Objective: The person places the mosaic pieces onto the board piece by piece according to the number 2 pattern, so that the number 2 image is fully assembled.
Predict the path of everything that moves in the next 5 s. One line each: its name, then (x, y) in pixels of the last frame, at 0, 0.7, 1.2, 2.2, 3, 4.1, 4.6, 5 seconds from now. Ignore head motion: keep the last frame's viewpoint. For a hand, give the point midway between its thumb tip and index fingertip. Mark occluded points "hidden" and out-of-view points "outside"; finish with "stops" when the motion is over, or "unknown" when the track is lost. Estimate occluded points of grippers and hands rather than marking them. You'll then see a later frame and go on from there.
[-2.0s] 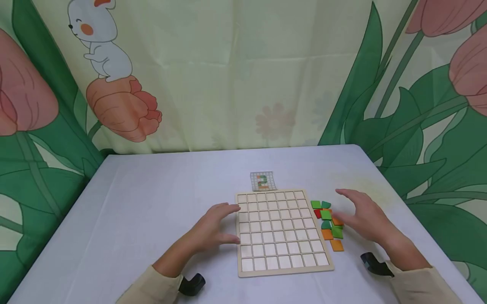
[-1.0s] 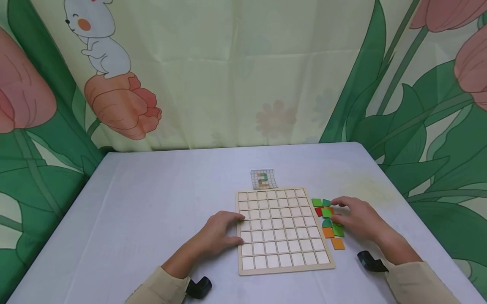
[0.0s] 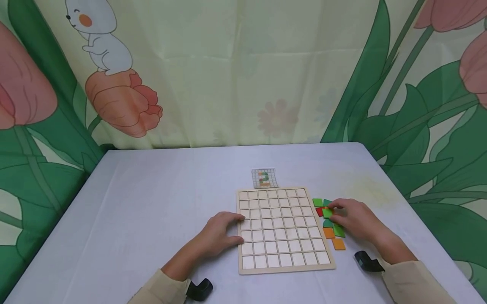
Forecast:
light green square tile: (328, 213) (328, 211) (322, 209) (293, 204) (274, 201) (264, 202) stops
right hand: (331, 215) (332, 214) (326, 210) (298, 202) (279, 200) (268, 202) stops

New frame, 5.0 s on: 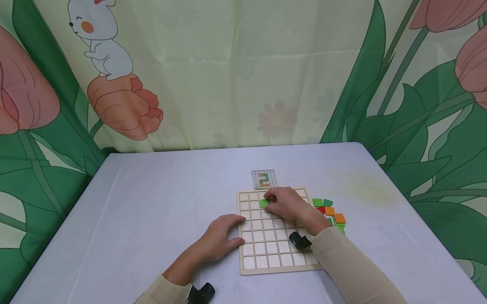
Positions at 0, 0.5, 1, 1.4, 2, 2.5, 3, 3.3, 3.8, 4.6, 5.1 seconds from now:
light green square tile: (318, 203) (318, 203) (318, 203) (318, 203) (318, 201) (317, 201) (317, 201) (317, 201) (316, 198) (300, 195) (286, 198)
right hand: (266, 205) (272, 200) (292, 198) (307, 201) (317, 200) (320, 202) (320, 202) (320, 201) (320, 198) (305, 194) (290, 197)

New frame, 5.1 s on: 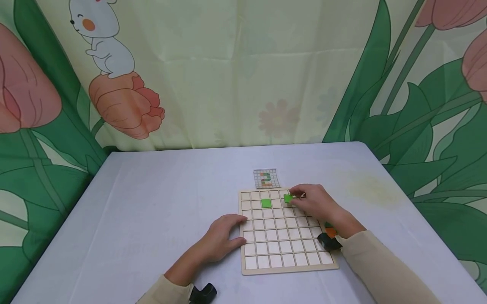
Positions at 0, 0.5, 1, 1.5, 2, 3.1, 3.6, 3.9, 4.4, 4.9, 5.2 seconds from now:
light green square tile: (288, 198) (283, 200) (278, 201) stops
right hand: (292, 197) (286, 198) (281, 199) (280, 201) (280, 201) (280, 202) (284, 197) (292, 197) (310, 197) (324, 201) (328, 201)

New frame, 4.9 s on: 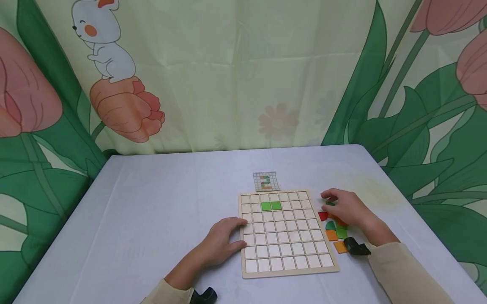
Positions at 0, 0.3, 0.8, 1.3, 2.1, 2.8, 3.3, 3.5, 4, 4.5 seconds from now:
dark green quarter-circle tile: (330, 203) (330, 203) (330, 202) (331, 203) (329, 202) (327, 201) (326, 201) (327, 202) (325, 199) (316, 198)

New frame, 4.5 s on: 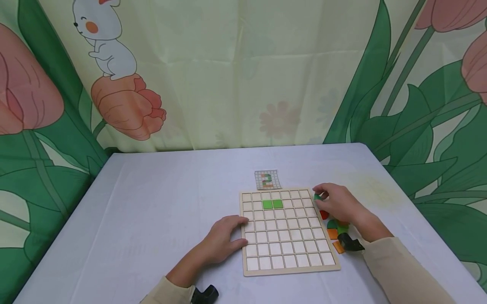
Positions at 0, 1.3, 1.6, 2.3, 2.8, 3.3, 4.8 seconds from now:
dark green quarter-circle tile: (318, 197) (296, 200) (294, 199) (292, 201) (291, 201) (289, 202) (287, 204)
right hand: (317, 196) (296, 199) (292, 199) stops

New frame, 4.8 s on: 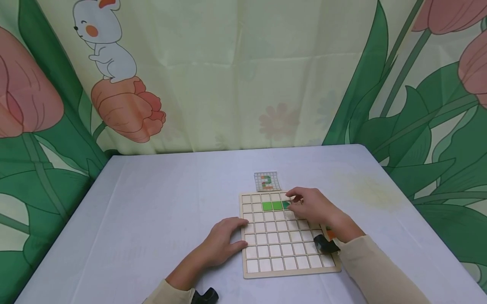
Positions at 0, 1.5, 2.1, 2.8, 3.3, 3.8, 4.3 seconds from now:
orange square tile: hidden (343, 223) (343, 223) (343, 219) (340, 216) (330, 210) (311, 208)
right hand: (290, 202) (328, 207) (335, 210) (346, 218) (346, 216) (333, 212) (315, 208)

